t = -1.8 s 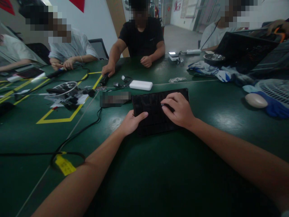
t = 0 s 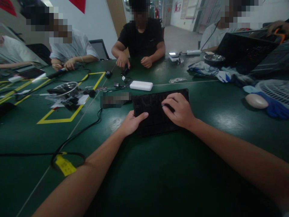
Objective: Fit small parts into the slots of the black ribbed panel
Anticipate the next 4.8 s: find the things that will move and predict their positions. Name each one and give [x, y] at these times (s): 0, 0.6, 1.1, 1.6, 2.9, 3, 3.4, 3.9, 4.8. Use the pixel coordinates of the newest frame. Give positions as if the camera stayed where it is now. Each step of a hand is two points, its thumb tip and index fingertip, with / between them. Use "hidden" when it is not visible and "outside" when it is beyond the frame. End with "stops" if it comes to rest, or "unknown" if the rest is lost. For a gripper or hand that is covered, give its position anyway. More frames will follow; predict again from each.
black ribbed panel: [161, 113] [161, 113] [161, 112] [161, 112] [161, 113] [161, 112] [155, 108] [162, 105] [163, 105]
left hand: [150, 113]/[150, 113] [149, 113]/[149, 113] [149, 114]/[149, 113] [150, 114]/[149, 114] [150, 114]/[149, 113] [150, 113]/[150, 113] [148, 110]/[147, 108] [150, 106]/[149, 104] [151, 106]/[148, 101]
right hand: [165, 106]/[162, 106] [164, 107]/[164, 106] [165, 106]/[162, 105] [164, 107]/[163, 106] [164, 107]/[162, 105] [164, 107]/[162, 105] [158, 101]/[156, 100] [163, 99]/[161, 98] [164, 99]/[164, 99]

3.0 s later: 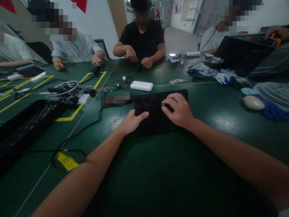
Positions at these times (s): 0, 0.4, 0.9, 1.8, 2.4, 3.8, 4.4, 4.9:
black ribbed panel: [162, 112] [156, 108] [162, 105] stops
left hand: [150, 113]/[150, 113] [149, 110]/[148, 108] [151, 106]/[149, 104] [152, 106]/[149, 101] stops
right hand: [164, 107]/[162, 105] [159, 101]/[157, 100] [163, 100]/[162, 99] [165, 100]/[164, 100] [165, 100]/[163, 97] [165, 101]/[163, 99] stops

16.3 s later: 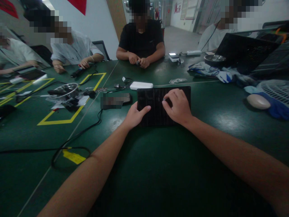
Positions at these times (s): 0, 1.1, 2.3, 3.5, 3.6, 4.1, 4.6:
black ribbed panel: [164, 107] [164, 107] [164, 107] [164, 107] [164, 107] [164, 106] [176, 95]
left hand: [151, 107]/[148, 103] [151, 107]/[148, 103] [151, 107]/[148, 103] [150, 107]/[148, 102] [150, 107]/[148, 102] [148, 105]/[148, 101] [165, 120]/[165, 107]
right hand: [165, 101]/[164, 101] [165, 101]/[165, 100] [166, 101]/[164, 100] [165, 101]/[165, 101] [165, 102]/[165, 101] [151, 125]/[156, 107] [173, 112]/[171, 99]

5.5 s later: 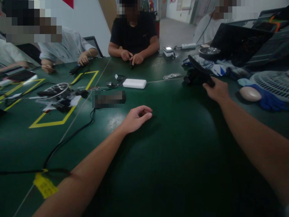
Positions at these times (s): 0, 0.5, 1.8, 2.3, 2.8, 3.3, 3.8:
black ribbed panel: [201, 71] [207, 68] [198, 71] [172, 96] [163, 100] [212, 82] [200, 73]
left hand: [153, 114]/[152, 113] [153, 115]/[153, 113] [153, 115]/[153, 114] [144, 103]/[145, 99] [138, 99]/[142, 96] stops
right hand: [204, 84]/[206, 78] [209, 82]/[211, 80] [202, 83]/[203, 74] [192, 109]/[177, 101] [178, 114]/[170, 104] [222, 82]/[219, 78] [199, 85]/[201, 86]

